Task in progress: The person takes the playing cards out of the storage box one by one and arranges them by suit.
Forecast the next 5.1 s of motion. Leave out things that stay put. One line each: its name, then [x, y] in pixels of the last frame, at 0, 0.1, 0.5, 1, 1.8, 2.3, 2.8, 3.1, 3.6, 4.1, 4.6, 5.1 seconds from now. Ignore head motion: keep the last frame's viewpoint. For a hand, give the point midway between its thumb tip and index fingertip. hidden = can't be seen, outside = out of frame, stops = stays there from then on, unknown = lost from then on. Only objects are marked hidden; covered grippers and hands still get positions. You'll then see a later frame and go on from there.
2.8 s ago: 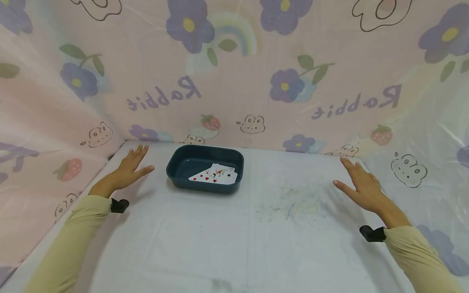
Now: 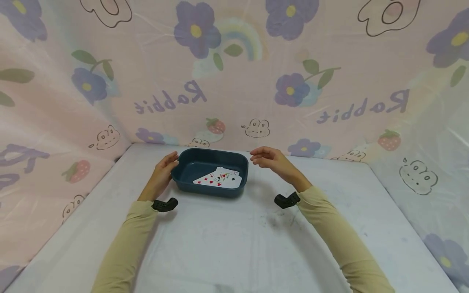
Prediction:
two of spades playing card: [232, 181] [232, 181] [232, 181] [232, 181] [232, 181] [232, 181] [227, 182] [227, 182] [226, 182] [223, 182] stops
right hand: [254, 158] [252, 158] [243, 158] [231, 161] [226, 173] [226, 180] [228, 184] [227, 185] [227, 185] [223, 186] [220, 185] [220, 183]

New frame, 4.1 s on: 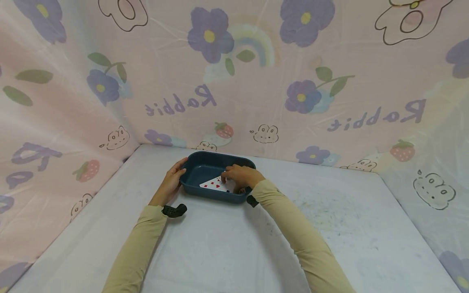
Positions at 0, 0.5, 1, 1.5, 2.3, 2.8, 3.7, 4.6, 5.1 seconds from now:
two of spades playing card: [230, 186] [228, 185] [227, 185] [228, 183] [229, 181] [226, 177] [231, 174] [252, 167] [269, 164]
right hand: [230, 190] [227, 189] [227, 187] [226, 183] [229, 178] [230, 176] [236, 171] [263, 165] [279, 161]

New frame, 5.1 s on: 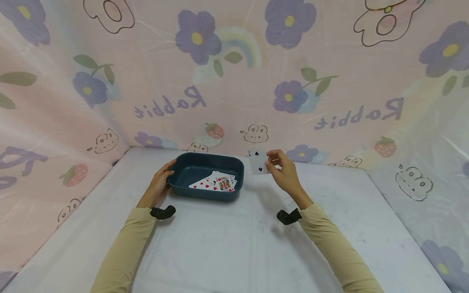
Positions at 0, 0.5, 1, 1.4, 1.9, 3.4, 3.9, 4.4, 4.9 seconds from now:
two of spades playing card: [259, 162] [266, 164] [270, 170] [266, 177] [263, 185] [262, 188] stops
right hand: [268, 159] [276, 163] [280, 169] [277, 176] [273, 182] [274, 183] [272, 179] [267, 175] [259, 171]

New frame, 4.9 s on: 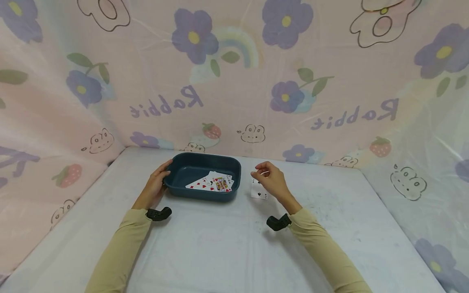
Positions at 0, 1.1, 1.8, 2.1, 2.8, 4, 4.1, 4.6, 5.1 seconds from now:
hearts face playing card: [221, 185] [221, 185] [221, 185] [221, 185] [221, 185] [215, 184] [215, 184] [212, 184] [211, 184]
right hand: [256, 171] [234, 172] [225, 174] [220, 174] [217, 178] [219, 181] [219, 180] [214, 183] [217, 183]

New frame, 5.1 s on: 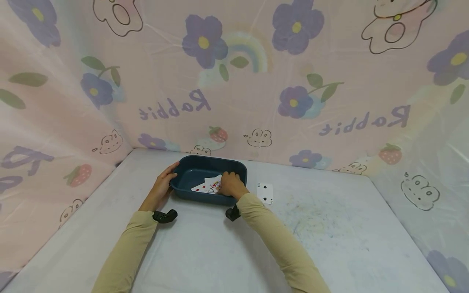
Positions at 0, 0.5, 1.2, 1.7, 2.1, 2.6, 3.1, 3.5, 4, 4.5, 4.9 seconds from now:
hearts face playing card: [217, 187] [216, 186] [216, 186] [212, 184] [213, 180] [214, 177] [216, 174] [223, 170] [234, 169] [255, 168] [268, 171]
right hand: [223, 187] [221, 188] [220, 187] [218, 187] [218, 182] [219, 178] [219, 175] [224, 171] [236, 169] [256, 168] [270, 170]

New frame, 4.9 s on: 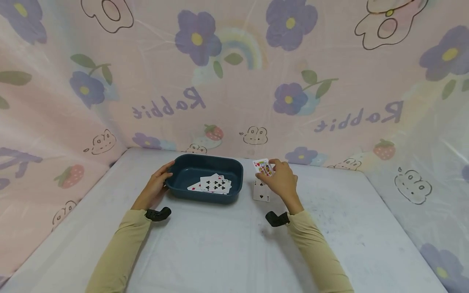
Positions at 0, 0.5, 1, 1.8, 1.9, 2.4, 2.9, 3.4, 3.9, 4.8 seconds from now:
hearts face playing card: [264, 168] [282, 173] [291, 180] [284, 188] [284, 189] [282, 192] stops
right hand: [265, 168] [285, 172] [294, 182] [288, 192] [288, 193] [286, 195] [288, 195] [290, 188] [290, 180] [278, 171]

